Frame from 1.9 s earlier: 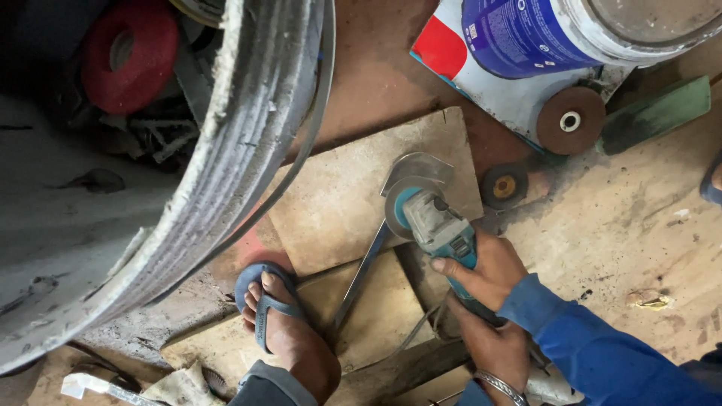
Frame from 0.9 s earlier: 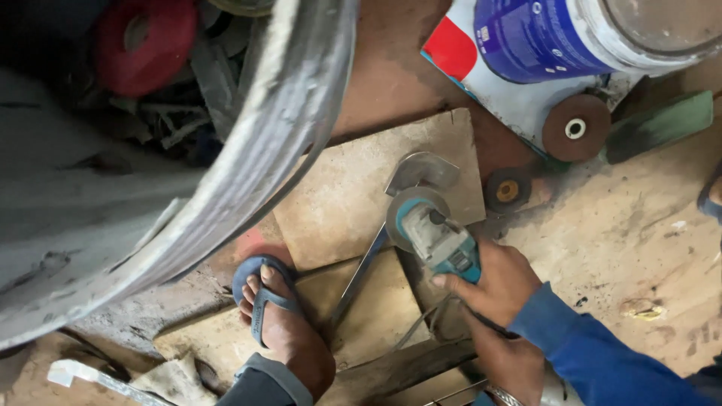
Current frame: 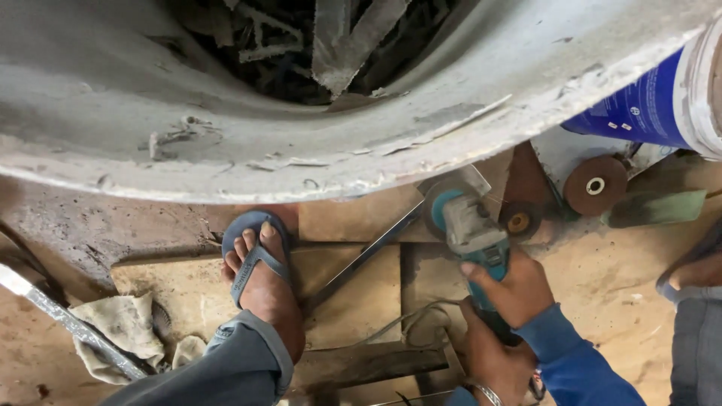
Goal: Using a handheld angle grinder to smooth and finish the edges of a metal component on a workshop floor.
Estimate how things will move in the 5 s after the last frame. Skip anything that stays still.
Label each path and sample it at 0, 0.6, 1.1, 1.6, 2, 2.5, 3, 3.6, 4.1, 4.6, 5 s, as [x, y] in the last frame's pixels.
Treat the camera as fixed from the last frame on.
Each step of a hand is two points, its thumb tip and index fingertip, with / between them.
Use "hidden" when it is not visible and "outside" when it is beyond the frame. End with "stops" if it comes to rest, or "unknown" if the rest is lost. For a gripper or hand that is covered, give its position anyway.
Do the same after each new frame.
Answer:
teal and gray angle grinder: [484, 255] [484, 259] [485, 261] [488, 260] [480, 260] [482, 257] [488, 250] [489, 249] [487, 253] [511, 315] [562, 292]
left hand: [543, 316]/[473, 292] [547, 324]/[462, 298] [548, 325]/[475, 297] [543, 325]/[480, 293] [545, 322]/[470, 291] [544, 319]/[479, 289] [539, 317]/[498, 293] [546, 316]/[495, 288] [551, 324]/[489, 290] [297, 277]/[288, 256] [588, 394]/[538, 344]
right hand: [468, 265]/[483, 253] [469, 268]/[479, 247] [471, 270]/[484, 251] [471, 269]/[483, 254] [465, 273]/[482, 257] [466, 269]/[489, 254] [467, 261]/[495, 249] [472, 263]/[499, 251] [472, 271]/[496, 249] [485, 313]/[512, 299] [532, 300]/[560, 274]

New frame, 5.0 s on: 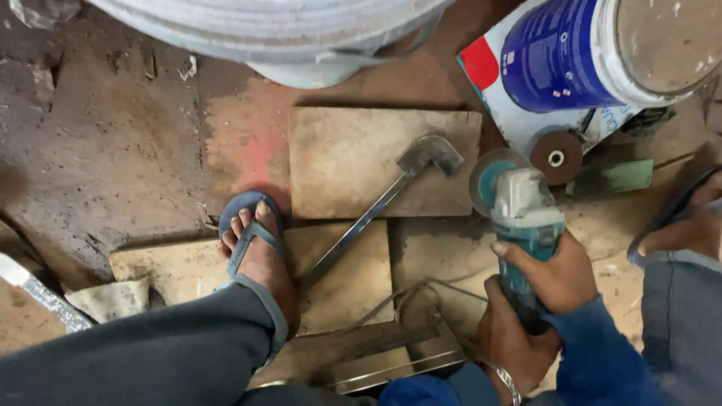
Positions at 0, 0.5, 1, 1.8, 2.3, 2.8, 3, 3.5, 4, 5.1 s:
teal and gray angle grinder: [528, 237] [516, 210] [496, 219] [470, 214] [473, 209] [481, 206] [469, 213] [471, 218] [477, 213] [467, 207]
left hand: [557, 321]/[513, 288] [554, 280]/[511, 246] [443, 252]/[421, 238] [263, 212]/[262, 215] [507, 254]/[480, 225] [528, 258]/[501, 223] [525, 248]/[492, 217] [526, 250]/[489, 224] [522, 249]/[479, 224] [515, 241]/[482, 216]
right hand: [502, 245]/[527, 227] [492, 225]/[514, 211] [470, 230]/[492, 213] [447, 230]/[473, 219] [450, 222]/[473, 215] [458, 222]/[477, 217] [457, 233]/[471, 218] [453, 234]/[470, 223] [454, 228]/[470, 221] [444, 222]/[473, 226]

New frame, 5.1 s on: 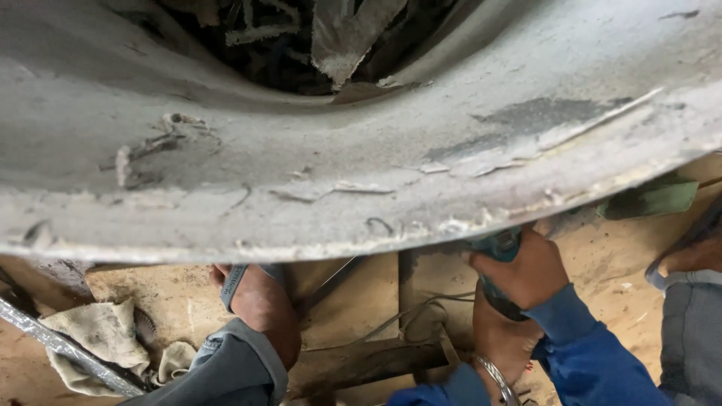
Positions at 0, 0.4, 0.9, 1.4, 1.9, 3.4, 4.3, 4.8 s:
teal and gray angle grinder: [498, 245] [499, 241] [489, 244] [514, 242] [489, 246] [503, 242] [512, 234] [484, 236]
left hand: [557, 303]/[514, 256] [555, 304]/[517, 251] [554, 294]/[509, 250] [570, 303]/[529, 266] [562, 304]/[518, 253] [555, 312]/[524, 254] [559, 320]/[533, 283] [549, 318]/[519, 279]
right hand: [469, 257]/[500, 261] [470, 256]/[502, 256] [463, 256]/[493, 233] [482, 246]/[503, 241] [460, 261]/[495, 251] [474, 252]/[500, 235] [481, 241]/[513, 241] [456, 247]/[494, 245]

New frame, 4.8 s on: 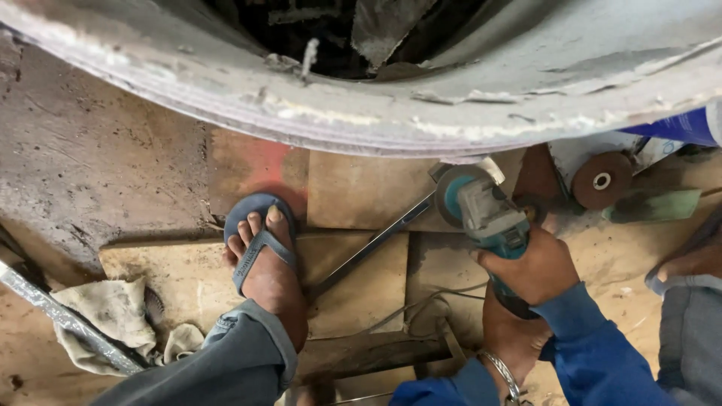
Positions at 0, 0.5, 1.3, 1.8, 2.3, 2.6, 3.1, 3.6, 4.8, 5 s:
teal and gray angle grinder: [501, 237] [506, 235] [658, 295] [540, 290] [420, 233] [422, 225] [437, 219] [430, 217] [434, 227] [439, 230]
left hand: [565, 317]/[535, 279] [556, 318]/[524, 281] outside/[577, 338] outside/[487, 311] [400, 320]/[367, 258] [405, 316]/[372, 261] [413, 302]/[387, 244] [408, 302]/[379, 241] [411, 311]/[380, 253] [409, 310]/[381, 254]
right hand: [473, 247]/[508, 247] [474, 244]/[512, 247] [625, 278]/[628, 258] [516, 296]/[532, 263] [410, 248]/[402, 236] [415, 232]/[407, 223] [434, 214]/[421, 211] [422, 215]/[415, 210] [430, 228]/[418, 222] [435, 230]/[421, 223]

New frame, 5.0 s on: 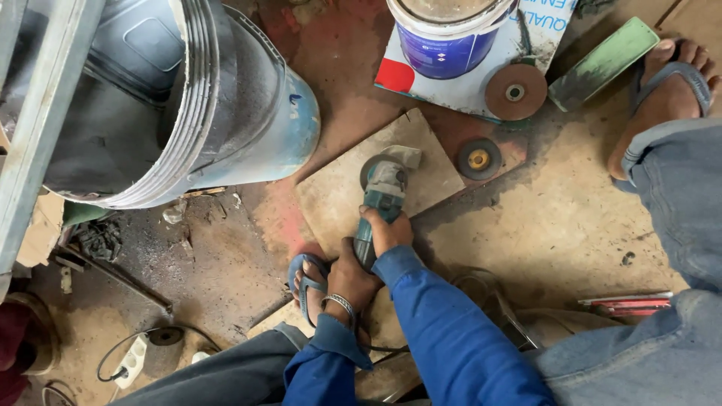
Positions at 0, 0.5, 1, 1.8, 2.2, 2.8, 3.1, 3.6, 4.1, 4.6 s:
right hand: [355, 206]/[379, 211] [354, 207]/[378, 212] [355, 205]/[379, 210] [358, 200]/[381, 205] [357, 196]/[381, 202] [362, 194]/[387, 202] [359, 199]/[385, 207] [366, 193]/[394, 206] [358, 201]/[386, 210] [353, 203]/[379, 210]

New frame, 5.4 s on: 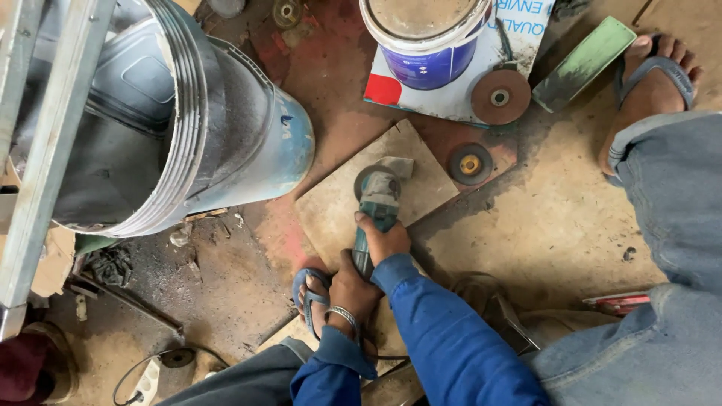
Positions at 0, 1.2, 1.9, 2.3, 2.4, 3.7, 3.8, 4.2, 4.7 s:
teal and gray angle grinder: [377, 215] [383, 199] [386, 202] [376, 212] [385, 210] [376, 217] [374, 217] [368, 221] [380, 214]
left hand: [388, 281]/[359, 257] [408, 263]/[370, 240] [404, 269]/[368, 243] [395, 277]/[360, 254] [397, 277]/[364, 253] [393, 284]/[361, 259] [394, 285]/[361, 259] [393, 284]/[359, 264] [397, 281]/[361, 254]
right hand: [355, 211]/[382, 221] [362, 197]/[387, 208] [360, 199]/[389, 211] [353, 207]/[379, 215] [360, 206]/[383, 215] [358, 217]/[381, 226] [356, 218]/[380, 226] [347, 221]/[375, 229] [358, 213]/[387, 221]

